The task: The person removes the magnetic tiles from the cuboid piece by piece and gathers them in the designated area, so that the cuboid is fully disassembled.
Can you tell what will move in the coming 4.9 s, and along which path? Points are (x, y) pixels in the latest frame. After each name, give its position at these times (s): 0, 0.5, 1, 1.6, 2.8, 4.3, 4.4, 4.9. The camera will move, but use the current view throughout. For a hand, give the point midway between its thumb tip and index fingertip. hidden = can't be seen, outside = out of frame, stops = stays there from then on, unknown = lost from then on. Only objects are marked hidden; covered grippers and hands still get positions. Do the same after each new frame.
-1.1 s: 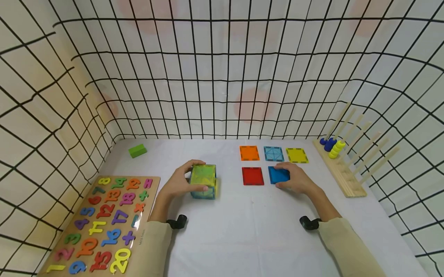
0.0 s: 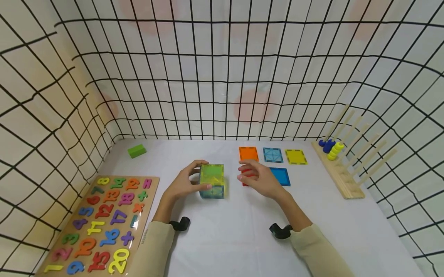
yellow square magnetic tile: (212, 174) (212, 174) (212, 174) (212, 174) (213, 174) (268, 167) (276, 167) (300, 174)
right hand: (241, 170) (230, 172) (224, 175) (220, 175) (220, 175) (274, 169) (281, 169) (306, 175)

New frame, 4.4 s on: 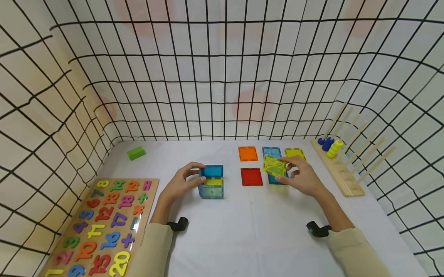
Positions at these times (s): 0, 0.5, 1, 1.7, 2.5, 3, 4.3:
yellow square magnetic tile: (275, 166) (299, 173) (302, 176) stops
right hand: (280, 168) (305, 173) (308, 177) (305, 173) (264, 171) (241, 177) (222, 186)

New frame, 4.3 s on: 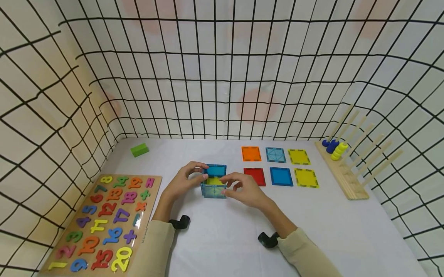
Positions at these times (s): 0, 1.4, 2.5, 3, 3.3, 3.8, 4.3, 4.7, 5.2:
light blue patterned magnetic tile: (214, 192) (213, 193) (223, 191) (234, 189) (242, 192) (257, 199) (258, 204) stops
right hand: (224, 186) (217, 189) (227, 180) (239, 179) (250, 185) (264, 192) (265, 198) (266, 193) (261, 175)

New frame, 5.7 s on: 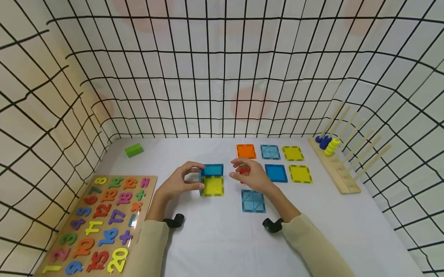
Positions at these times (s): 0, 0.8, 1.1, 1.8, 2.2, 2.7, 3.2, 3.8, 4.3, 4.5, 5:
blue square magnetic tile: (212, 169) (213, 170) (213, 171) (214, 170) (214, 170) (218, 169) (229, 169) (252, 177) (273, 185) (280, 189) (284, 198)
right hand: (234, 168) (222, 167) (218, 167) (213, 167) (214, 168) (220, 165) (234, 162) (259, 169) (281, 177) (288, 180) (291, 189)

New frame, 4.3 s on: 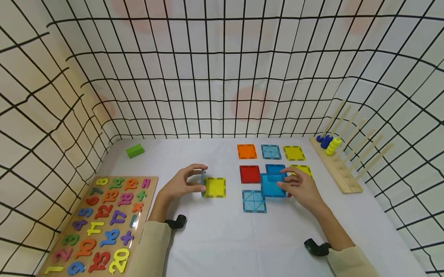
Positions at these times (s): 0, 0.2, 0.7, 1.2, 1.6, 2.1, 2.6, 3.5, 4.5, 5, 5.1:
blue square magnetic tile: (273, 185) (280, 189) (285, 198) stops
right hand: (282, 177) (289, 180) (292, 189) (290, 194) (289, 184) (267, 177) (240, 178) (220, 182) (217, 186) stops

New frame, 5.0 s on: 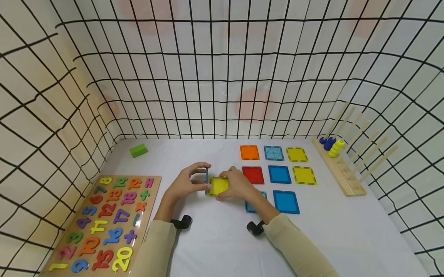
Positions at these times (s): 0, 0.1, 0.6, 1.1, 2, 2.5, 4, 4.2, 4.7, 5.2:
yellow square magnetic tile: (219, 186) (220, 186) (226, 182) (253, 180) (300, 188) (310, 195) (312, 199) stops
light blue patterned magnetic tile: (207, 181) (207, 181) (206, 181) (207, 181) (207, 181) (207, 181) (213, 181) (218, 182) (243, 201) (257, 228)
left hand: (214, 176) (214, 176) (214, 176) (214, 175) (214, 175) (214, 175) (218, 182) (224, 184) (251, 202) (263, 228)
right hand: (221, 188) (221, 187) (228, 183) (253, 181) (300, 189) (310, 195) stops

